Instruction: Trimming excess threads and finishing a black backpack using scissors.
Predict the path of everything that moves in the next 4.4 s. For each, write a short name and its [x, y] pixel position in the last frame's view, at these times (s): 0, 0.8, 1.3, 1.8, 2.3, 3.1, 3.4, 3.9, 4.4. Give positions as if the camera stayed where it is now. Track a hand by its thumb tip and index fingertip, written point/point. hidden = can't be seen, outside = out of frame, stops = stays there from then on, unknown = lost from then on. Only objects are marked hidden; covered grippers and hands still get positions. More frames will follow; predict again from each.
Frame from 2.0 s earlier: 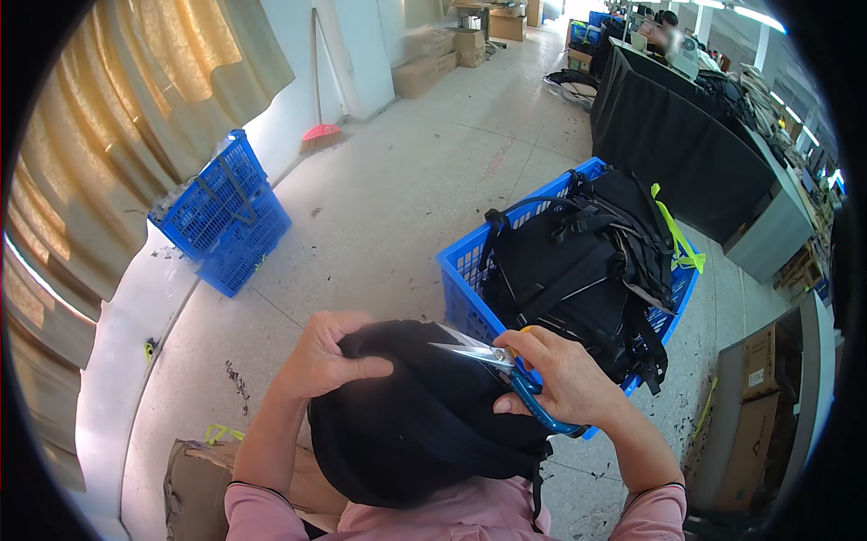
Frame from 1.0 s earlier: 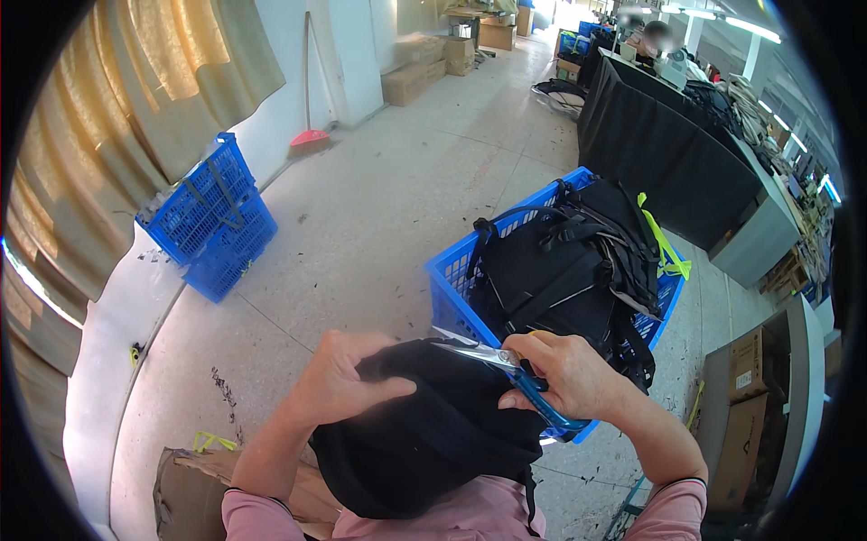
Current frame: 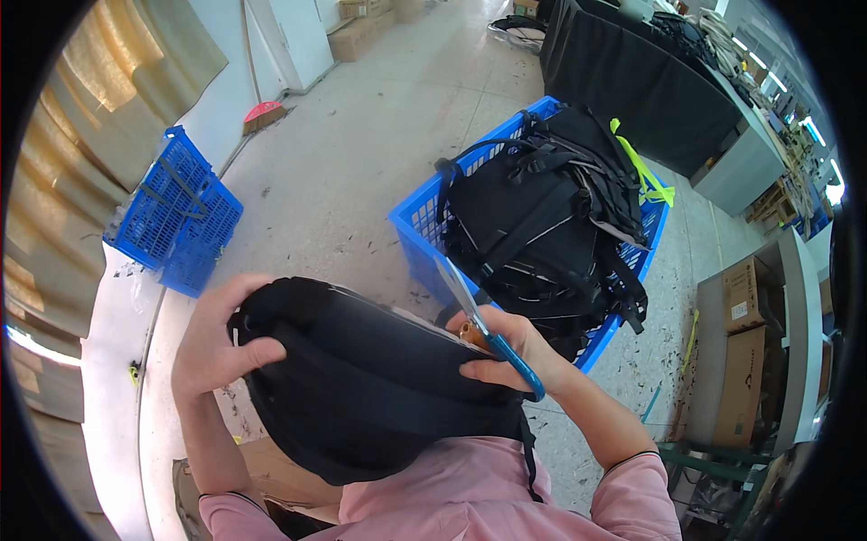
scissors with blue and yellow handles: [485, 331] [545, 373] [536, 375] [532, 373] [529, 374] [532, 379] stops
black backpack panel with straps: [366, 379] [388, 408] [386, 414] [388, 412] [387, 413] [376, 422] stops
left hand: [301, 351]/[283, 290] [307, 350]/[301, 328] [286, 356]/[272, 332] [284, 352]/[271, 330] [282, 349]/[269, 330] [271, 366]/[260, 346] stops
right hand: [462, 376]/[451, 332] [532, 423]/[535, 358] [530, 417]/[527, 361] [525, 411]/[516, 361] [526, 406]/[522, 367] [535, 420]/[519, 369] [533, 422]/[516, 375] stops

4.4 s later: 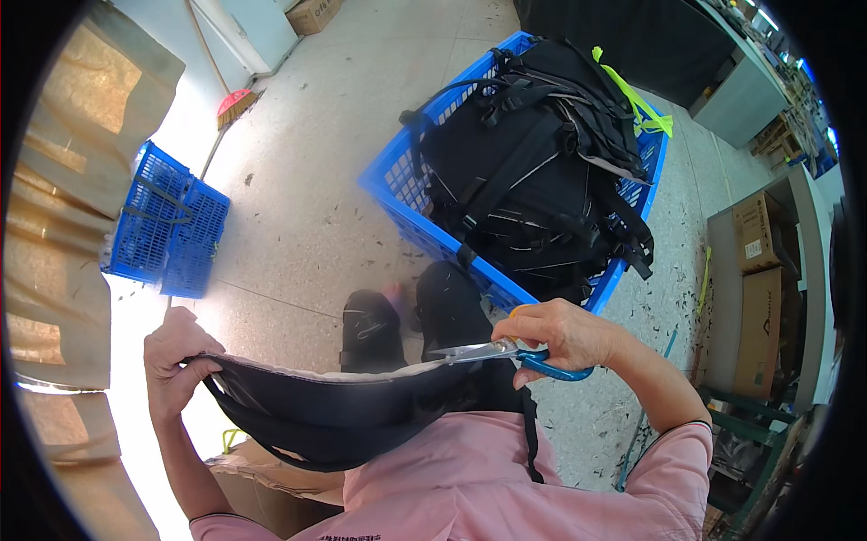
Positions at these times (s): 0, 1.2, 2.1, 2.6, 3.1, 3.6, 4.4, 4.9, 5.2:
scissors with blue and yellow handles: [512, 350] [484, 347] [466, 349] [449, 350] [433, 355] [417, 358] [380, 363] [401, 360] [396, 358]
black backpack panel with straps: [345, 414] [341, 403] [331, 411] [323, 411] [318, 417] [311, 424] [304, 430] [308, 412] [304, 415]
left hand: [229, 374]/[216, 355] [246, 363]/[232, 349] [240, 374]/[230, 362] [241, 374]/[231, 365] [248, 381]/[240, 371] [252, 385]/[245, 374] [254, 388]/[250, 377] [240, 373]/[228, 343] [243, 377]/[232, 358]
right hand: [515, 393]/[497, 344] [493, 404]/[478, 336] [480, 396]/[464, 341] [465, 404]/[460, 347] [447, 406]/[451, 353] [432, 413]/[432, 355] [394, 421]/[389, 355] [408, 416]/[418, 359] [403, 415]/[406, 347]

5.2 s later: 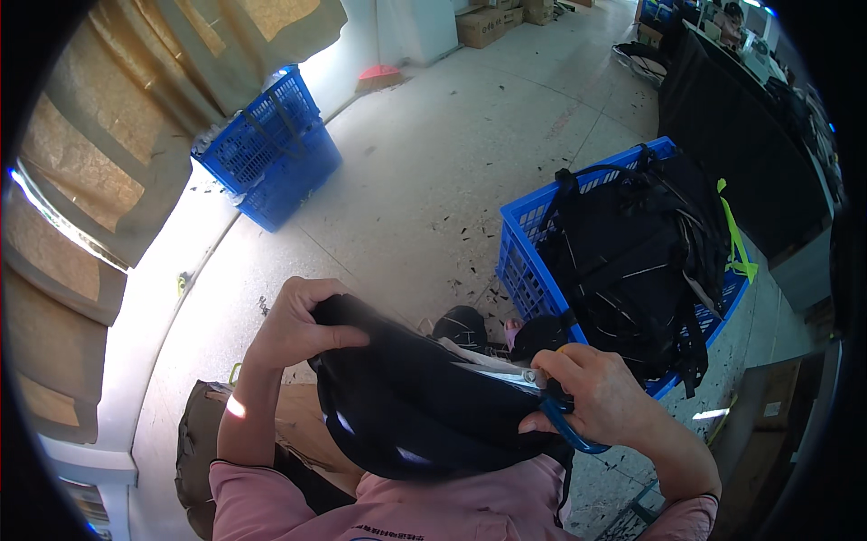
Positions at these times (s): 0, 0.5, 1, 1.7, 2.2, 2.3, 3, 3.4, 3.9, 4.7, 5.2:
scissors with blue and yellow handles: [535, 383] [531, 382] [520, 374] [559, 336] [608, 268] [637, 275] [703, 332] [658, 285] [641, 266] [514, 428] [633, 373]
black backpack panel with straps: [423, 403] [421, 405] [416, 403] [379, 398] hidden hidden hidden hidden hidden hidden hidden
black backpack panel with straps: [620, 241] [620, 241] [620, 241] [620, 241] [620, 241] [620, 241] [620, 241] [620, 241] [591, 245] [503, 280] [469, 280]
left hand: [365, 341]/[363, 317] [374, 348]/[374, 322] [382, 351]/[371, 327] [334, 351]/[324, 323] unknown
right hand: [519, 433]/[544, 377] [512, 433]/[538, 378] [504, 424]/[531, 377] [532, 396]/[547, 330] [586, 277]/[592, 259] [617, 280]/[626, 266] [710, 316]/[708, 329] [645, 281]/[660, 282] [621, 262]/[633, 261] [484, 425]/[513, 403] [594, 388]/[623, 346]

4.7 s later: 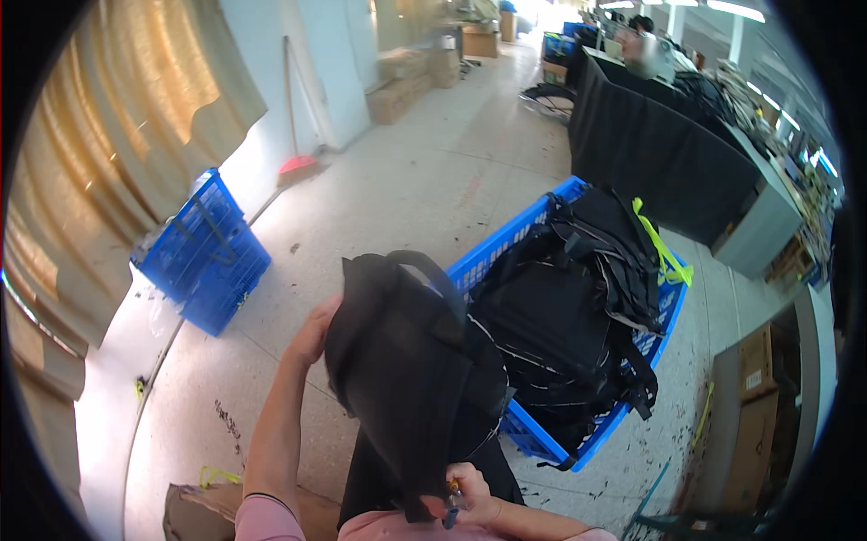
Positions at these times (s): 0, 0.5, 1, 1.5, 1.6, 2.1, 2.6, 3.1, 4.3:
scissors with blue and yellow handles: [452, 500] [549, 435] [522, 437] [502, 428] [500, 428] [487, 427] [490, 452] [498, 449] [525, 434]
black backpack panel with straps: [413, 372] [362, 388] [400, 462] [395, 464] [393, 464] [392, 472] [396, 490] [397, 489] [396, 459]
left hand: [332, 308]/[348, 296] [326, 346]/[333, 324] [381, 420]/[393, 405] [368, 425]/[381, 409] [366, 427]/[378, 410] [364, 441]/[378, 421] [370, 465]/[384, 445] [377, 464]/[388, 445] [270, 402]/[260, 391]
right hand: [425, 502]/[445, 480] [512, 456]/[533, 413] [509, 467]/[522, 419] [492, 462]/[505, 416] [489, 462]/[503, 420] [481, 463]/[496, 419] [491, 484]/[504, 443] [485, 487]/[490, 443] [520, 488]/[524, 425]

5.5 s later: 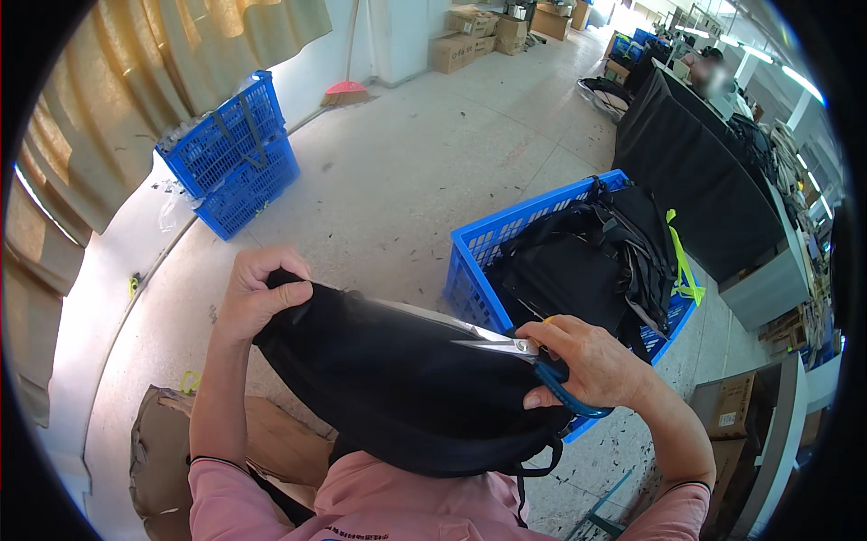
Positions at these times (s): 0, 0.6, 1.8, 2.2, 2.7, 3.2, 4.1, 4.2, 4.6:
scissors with blue and yellow handles: [530, 350] [521, 351] [500, 371] [496, 369] [479, 372] [485, 371] [462, 373] [457, 369] [455, 366]
black backpack panel with straps: [413, 385] [410, 391] [401, 415] [389, 416] [400, 408] [412, 407] [386, 401] stops
right hand: [521, 409]/[530, 343] [517, 414]/[525, 350] [500, 427]/[505, 368] [498, 423]/[504, 368] [479, 414]/[487, 369] [483, 413]/[492, 368] [459, 414]/[474, 373] [452, 408]/[469, 363] [452, 409]/[468, 361]

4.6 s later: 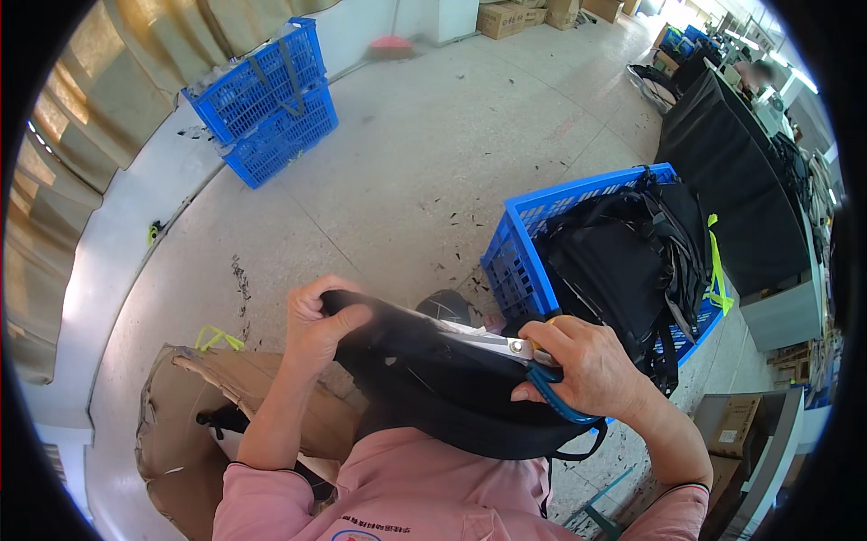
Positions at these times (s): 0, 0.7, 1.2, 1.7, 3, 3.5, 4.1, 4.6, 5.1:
scissors with blue and yellow handles: [523, 350] [503, 352] [642, 278] [653, 260] [580, 321] [593, 329] [597, 333] [608, 326] [606, 335]
black backpack panel with straps: [444, 381] [449, 390] [445, 349] [488, 245] [497, 328] [518, 341] [527, 339] [537, 348] [537, 362]
left hand: [372, 313]/[361, 302] [377, 327]/[367, 314] [284, 296]/[280, 287] [305, 294]/[329, 274] [455, 250]/[446, 211] [478, 268]/[479, 237] [485, 263]/[488, 234] [493, 270]/[497, 242] [496, 283]/[497, 261]
right hand: [515, 395]/[536, 346] [498, 398]/[517, 347] [620, 321]/[621, 262] [607, 271]/[632, 235] [547, 353]/[556, 318] [568, 373]/[590, 311] [574, 362]/[595, 325] [582, 358]/[602, 315] [584, 366]/[605, 324]

